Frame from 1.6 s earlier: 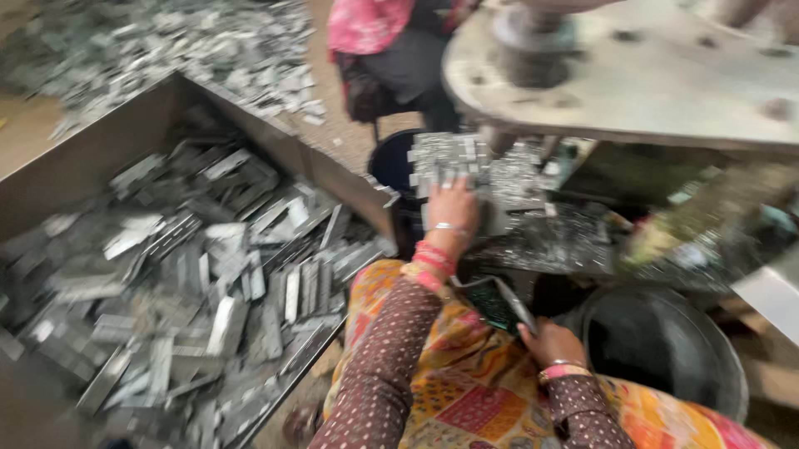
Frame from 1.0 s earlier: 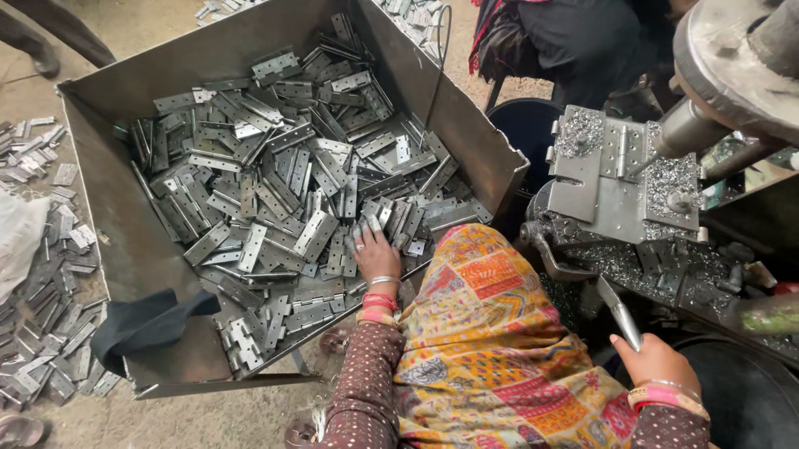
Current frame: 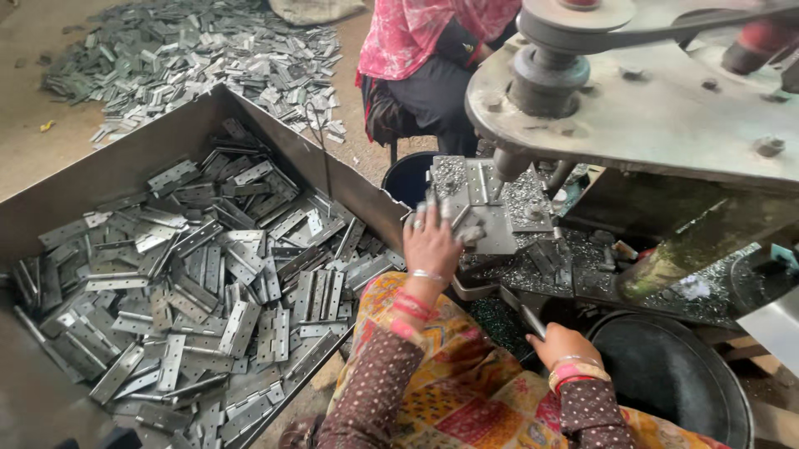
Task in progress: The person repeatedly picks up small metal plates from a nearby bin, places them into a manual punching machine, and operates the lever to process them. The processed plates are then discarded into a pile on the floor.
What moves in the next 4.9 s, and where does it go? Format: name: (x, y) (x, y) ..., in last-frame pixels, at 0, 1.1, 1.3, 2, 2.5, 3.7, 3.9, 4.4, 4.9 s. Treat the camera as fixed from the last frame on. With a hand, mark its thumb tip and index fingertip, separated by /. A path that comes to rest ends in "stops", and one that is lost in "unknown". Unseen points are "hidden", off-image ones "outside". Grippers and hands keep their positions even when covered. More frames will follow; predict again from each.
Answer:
metal machine lever: (522, 311) (518, 303) (514, 328) (515, 316) (515, 326) (530, 304) (528, 303) (524, 302) (521, 325)
steel hinge plate: (483, 182) (483, 182) (479, 170) (479, 156) hidden hidden hidden hidden hidden
steel hinge plate: (457, 218) (483, 213) (481, 211) (478, 197) (476, 194) (516, 253) (489, 220) (475, 227) (485, 215)
left hand: (462, 237)/(444, 203) (498, 240)/(485, 224) (494, 244)/(485, 232) (493, 227)/(485, 224) (488, 232)/(483, 232) (511, 268)/(510, 261) (513, 235)/(505, 234) (493, 266)/(475, 222) (503, 236)/(486, 221)
right hand: (528, 337)/(549, 340) (529, 332)/(547, 331) (517, 348)/(534, 353) (520, 347)/(534, 349) (521, 352)/(535, 356) (550, 301)/(567, 308) (546, 303)/(563, 312) (533, 315)/(551, 326) (522, 346)/(537, 352)

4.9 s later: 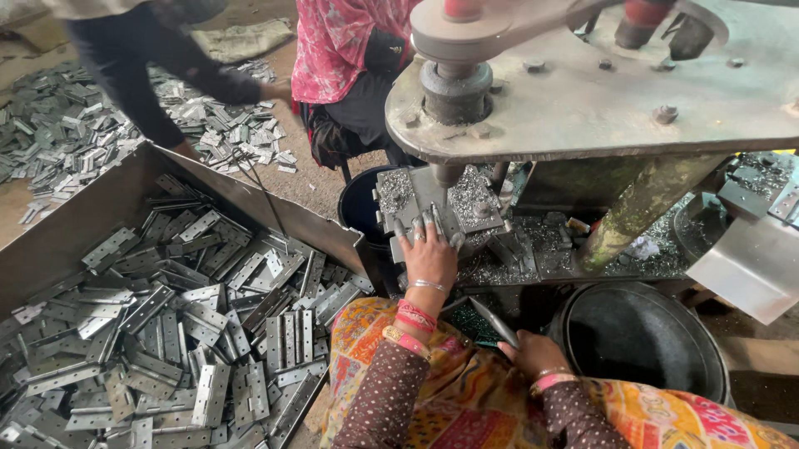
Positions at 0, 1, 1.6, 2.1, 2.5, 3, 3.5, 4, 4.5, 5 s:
steel hinge plate: (434, 222) (426, 204) (422, 197) stops
steel hinge plate: hidden hidden hidden hidden (223, 386) (302, 293) (410, 224) (392, 236) (417, 247) (439, 244)
left hand: (453, 241)/(435, 229) (440, 226)/(432, 227) (440, 226)/(430, 229) (369, 282)/(364, 270) (239, 394)/(213, 387) (304, 316)/(289, 300) (422, 255)/(402, 237) (434, 248)/(414, 219) (446, 260)/(414, 231) (462, 270)/(435, 238)
right hand: (497, 342)/(514, 343) (497, 333)/(516, 327) (495, 334)/(511, 328) (499, 339)/(523, 339) (500, 333)/(527, 333) (501, 340)/(526, 338) (497, 343)/(519, 339) stops

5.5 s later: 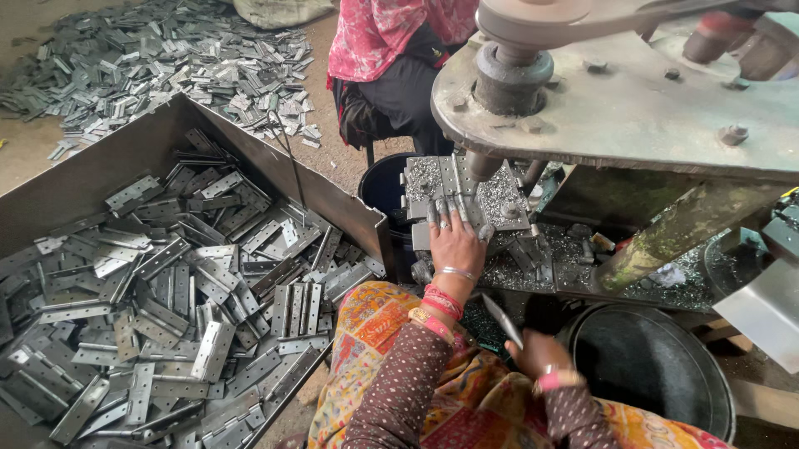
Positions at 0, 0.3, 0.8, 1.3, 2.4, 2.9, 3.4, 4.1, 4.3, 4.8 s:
metal machine lever: (502, 319) (502, 316) (507, 319) (506, 327) (523, 301) (517, 294) (506, 287) (506, 306) (502, 306) (502, 294)
steel hinge plate: (461, 213) (461, 214) (461, 199) (458, 197) (501, 249) (458, 211) (494, 235) (467, 214) (466, 214) (463, 199)
left hand: (484, 237)/(459, 212) (485, 239)/(463, 220) (475, 229)/(461, 219) (469, 226)/(462, 205) (492, 273)/(484, 255) (475, 233)/(473, 221) (497, 264)/(478, 237) (484, 238)/(468, 220) (478, 243)/(464, 219) (473, 230)/(463, 224)
right hand: (507, 342)/(525, 340) (509, 339)/(527, 336) (511, 346)/(525, 345) (514, 347)/(530, 346) (540, 288)/(548, 289) (543, 290)/(545, 291) (521, 297)/(537, 306) (512, 330)/(532, 330) (506, 333)/(528, 336) (514, 324)/(531, 325)

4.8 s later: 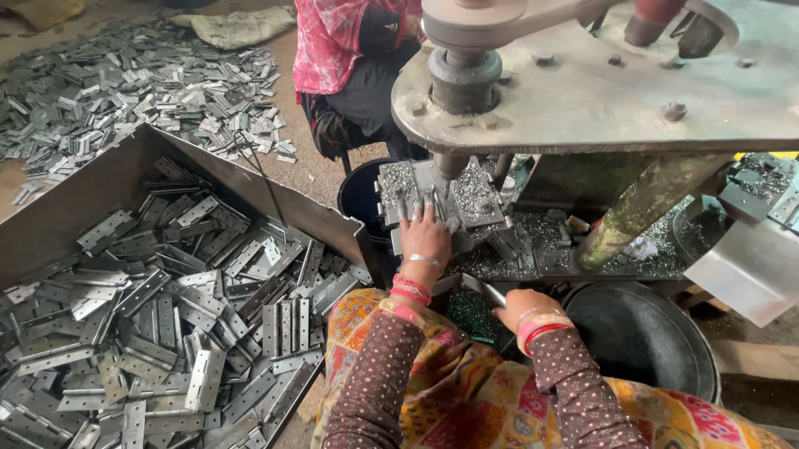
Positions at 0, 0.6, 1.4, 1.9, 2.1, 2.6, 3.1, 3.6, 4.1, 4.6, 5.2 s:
metal machine lever: (484, 289) (486, 293) (490, 320) (497, 307) (499, 310) (494, 304) (485, 306) (483, 296) (487, 314) (490, 321) (492, 324)
steel hinge plate: (433, 202) (427, 188) (425, 182) (430, 189) (430, 189) (430, 189) (430, 189) (430, 189) (423, 174) (418, 170) hidden
steel hinge plate: hidden hidden hidden hidden (271, 335) (301, 321) (413, 236) (441, 231) (434, 212) (431, 208) (429, 201)
left hand: (447, 230)/(438, 226) (441, 215)/(434, 216) (442, 214)/(433, 218) (302, 314)/(292, 306) (304, 343)/(273, 326) (283, 336)/(282, 323) (435, 261)/(424, 221) (458, 263)/(440, 239) (450, 243)/(435, 233) (448, 229)/(438, 220) (443, 226)/(436, 224)
right hand: (498, 317)/(516, 316) (496, 318)/(516, 317) (496, 340)/(510, 333) (507, 333)/(528, 332) (504, 331)/(527, 332) (503, 327)/(524, 326) (494, 329)/(514, 325) (494, 324)/(511, 316) (494, 340)/(511, 339) (498, 341)/(517, 339) (501, 345)/(518, 342)

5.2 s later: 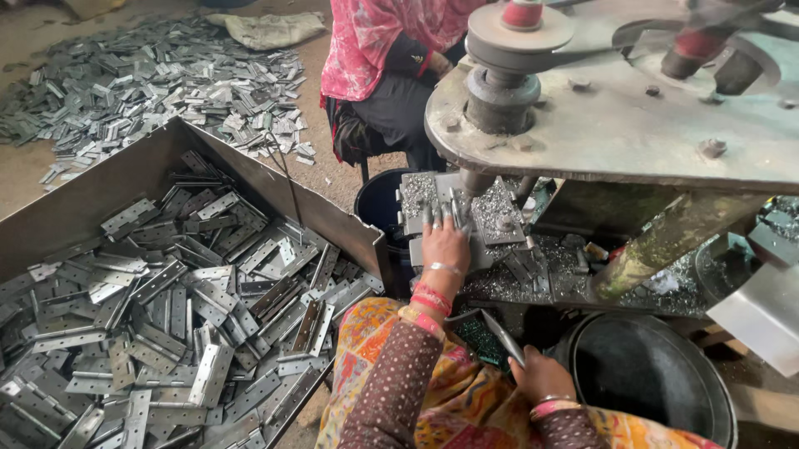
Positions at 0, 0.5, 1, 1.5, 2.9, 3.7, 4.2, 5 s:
metal machine lever: (502, 335) (501, 318) (506, 313) (501, 315) (501, 314) (500, 331) (501, 318) (519, 320)
steel hinge plate: (452, 206) (454, 189) (461, 219) (455, 234) (458, 222) (451, 203) (452, 191) (464, 189)
left hand: (464, 232)/(457, 230) (466, 218)/(457, 221) (477, 254)/(468, 261) (472, 250)/(470, 248) (473, 242)/(459, 244) (463, 227)/(454, 226) (465, 224)/(458, 228) (297, 286)/(283, 272)
right hand: (509, 358)/(526, 357) (509, 344)/(527, 345) (519, 341)/(537, 338) (512, 339)/(531, 333) (508, 342)/(527, 338) (504, 351)/(523, 352) (506, 344)/(529, 343) (523, 343)/(547, 346)

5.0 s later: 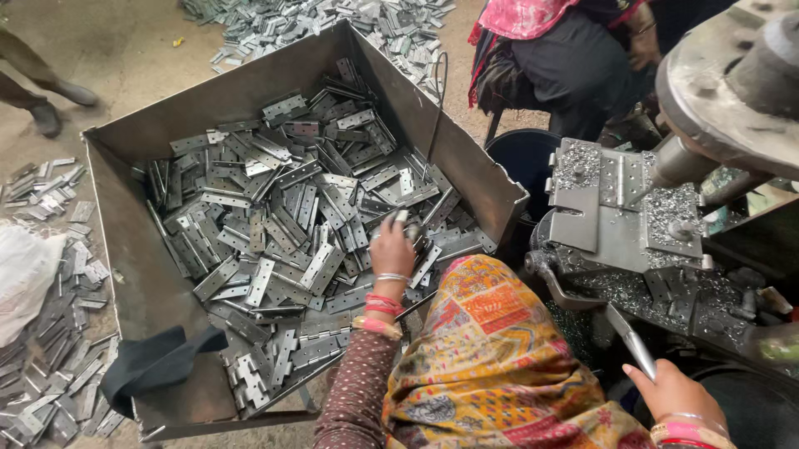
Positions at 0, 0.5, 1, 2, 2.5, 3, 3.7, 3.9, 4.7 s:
metal machine lever: (630, 339) (641, 348) (635, 354) (631, 333) (626, 322) (623, 324) (623, 325) (613, 350) (619, 329)
steel hinge plate: (622, 180) (622, 180) (622, 180) (622, 180) (622, 180) (622, 180) (628, 162) (624, 161) hidden
steel hinge plate: hidden (425, 196) (463, 196) (621, 228) (617, 220) (618, 217) (622, 208) (614, 206) (624, 189)
left hand: (411, 231)/(402, 213) (446, 221)/(442, 201) (443, 217)/(439, 196) (633, 259)/(609, 241) (648, 247)/(608, 230) (634, 251)/(607, 235) (642, 235)/(616, 224) (623, 241)/(611, 233) (624, 225)/(616, 221)
right hand: (628, 364)/(656, 378) (642, 378)/(665, 389) (636, 380)/(664, 395) (632, 366)/(655, 373) (635, 359)/(655, 361) (635, 363)/(652, 367) (629, 360)/(650, 365) (619, 370)/(636, 373) (627, 365)/(646, 367)

